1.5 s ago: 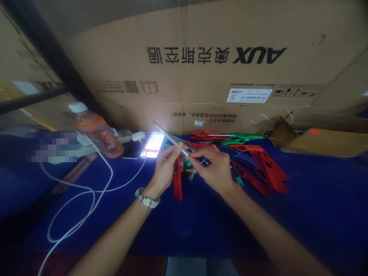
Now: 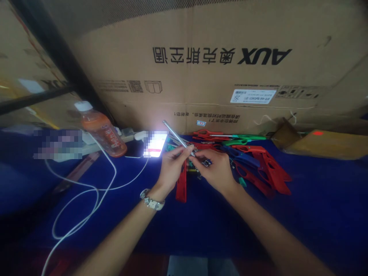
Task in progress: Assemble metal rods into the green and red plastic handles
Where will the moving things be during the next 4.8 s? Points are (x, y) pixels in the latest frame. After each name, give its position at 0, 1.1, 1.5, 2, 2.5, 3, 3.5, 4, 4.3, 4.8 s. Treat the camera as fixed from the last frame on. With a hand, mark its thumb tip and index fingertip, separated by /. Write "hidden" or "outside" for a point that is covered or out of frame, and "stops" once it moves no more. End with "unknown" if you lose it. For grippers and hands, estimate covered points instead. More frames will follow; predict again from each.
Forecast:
red plastic handle with metal rod and wires: (185, 152) (196, 146) (194, 143) (190, 150) (187, 151) (187, 151) (186, 152) (185, 149) stops
left hand: (193, 147)/(194, 152) (186, 144)/(187, 148) (186, 144)/(188, 148) (184, 146)/(191, 150) (189, 147)/(189, 148) (188, 146)/(190, 146) (189, 147)/(190, 149) (183, 142)/(185, 145) (186, 145)/(189, 147) (184, 144)/(185, 144)
right hand: (191, 157)/(190, 158) (204, 136)/(203, 146) (194, 135)/(195, 144) (189, 147)/(191, 156) (188, 151)/(186, 156) (190, 153)/(186, 156) (190, 155)/(189, 158) (197, 155)/(193, 144) (200, 158)/(196, 150) (204, 154)/(204, 157)

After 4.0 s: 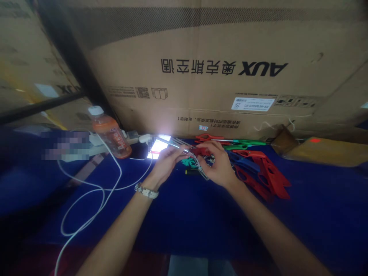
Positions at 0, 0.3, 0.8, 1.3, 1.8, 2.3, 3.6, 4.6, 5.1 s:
red plastic handle with metal rod and wires: (189, 153) (190, 152) (187, 151) (189, 153) (190, 152) (189, 152) (192, 155) (193, 156) (193, 159)
left hand: (187, 146)/(188, 148) (189, 149)/(192, 151) (187, 148)/(188, 147) (188, 148)/(188, 149) (190, 148)/(189, 151) (188, 148)/(190, 150) (192, 151)/(194, 150) (192, 156)/(193, 151) (194, 159)/(193, 157)
right hand: (200, 158)/(196, 148) (202, 161)/(198, 153) (206, 158)/(206, 160) (202, 161)/(201, 158) (196, 157)/(195, 158) (194, 157)/(202, 165) (199, 160)/(196, 156) (200, 162)/(196, 160) (200, 166)/(195, 165)

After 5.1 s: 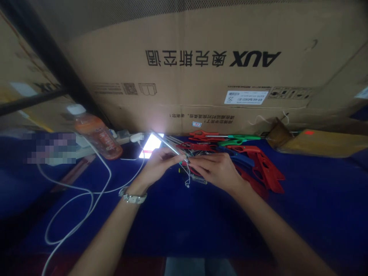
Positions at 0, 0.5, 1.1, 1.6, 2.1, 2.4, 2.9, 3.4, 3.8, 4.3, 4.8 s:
left hand: (185, 158)/(184, 155) (190, 165)/(190, 167) (191, 157)/(191, 154) (191, 153)/(189, 152) (193, 153)/(191, 154) (192, 157)/(187, 158) (190, 153)/(185, 154) (192, 153)/(186, 153) (190, 153)/(185, 151) stops
right hand: (192, 164)/(187, 163) (190, 170)/(194, 170) (195, 161)/(196, 161) (196, 158)/(194, 158) (195, 160)/(190, 159) stops

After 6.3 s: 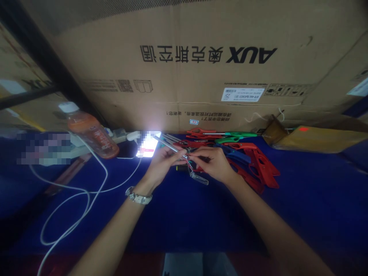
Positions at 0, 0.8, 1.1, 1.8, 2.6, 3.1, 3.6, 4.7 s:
red plastic handle with metal rod and wires: (185, 155) (185, 154) (185, 153) (184, 153) (184, 153) (177, 150) (174, 148) (175, 147)
left hand: (186, 151)/(183, 150) (186, 151)/(184, 150) (188, 152)/(186, 151) (187, 153)/(184, 153) (187, 151)/(186, 153) (178, 143)/(175, 147) (173, 141)/(170, 146) (172, 141)/(170, 145)
right hand: (190, 157)/(188, 158) (189, 157)/(189, 158) (192, 156)/(188, 157) (184, 158)/(188, 164) (191, 154)/(189, 156) (190, 172)/(192, 168) (196, 163)/(198, 161) (196, 155)/(195, 154)

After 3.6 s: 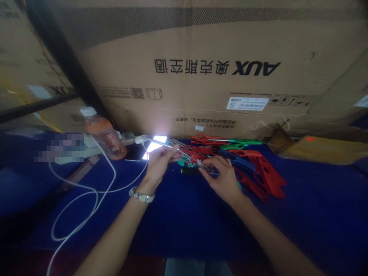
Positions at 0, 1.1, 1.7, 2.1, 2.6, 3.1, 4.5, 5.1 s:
left hand: (180, 145)/(176, 150) (179, 145)/(176, 150) (181, 146)/(178, 151) (183, 148)/(181, 153) (185, 149)/(182, 153) (185, 148)/(183, 153) (185, 148)/(182, 154) (188, 151)/(184, 157)
right hand: (201, 168)/(202, 166) (202, 160)/(200, 159) (201, 162)/(201, 156) (192, 161)/(190, 160) (196, 158)/(196, 162) (194, 157)/(200, 156) (195, 160)/(196, 159) (192, 158)/(190, 159)

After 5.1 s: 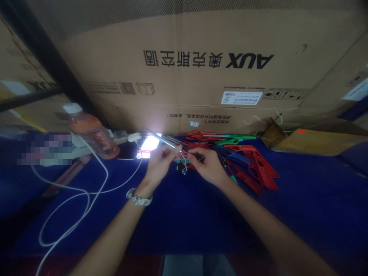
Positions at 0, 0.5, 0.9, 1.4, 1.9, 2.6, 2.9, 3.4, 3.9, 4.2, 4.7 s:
red plastic handle with metal rod and wires: (181, 153) (181, 153) (175, 150) (174, 150) (174, 149) (173, 149) (175, 149) stops
left hand: (183, 148)/(179, 154) (182, 147)/(180, 153) (177, 144)/(175, 148) (173, 142)/(171, 148) (173, 142)/(172, 147) (174, 142)/(171, 147) (174, 143)/(172, 147) (177, 143)/(174, 150) stops
right hand: (188, 155)/(185, 156) (188, 158)/(185, 155) (189, 163)/(192, 163) (184, 167)/(186, 168) (191, 166)/(192, 166) (192, 161)/(193, 162) (184, 158)/(184, 159) (185, 161)/(183, 161) (185, 160)/(181, 160) (182, 161)/(181, 160) (185, 159)/(187, 160)

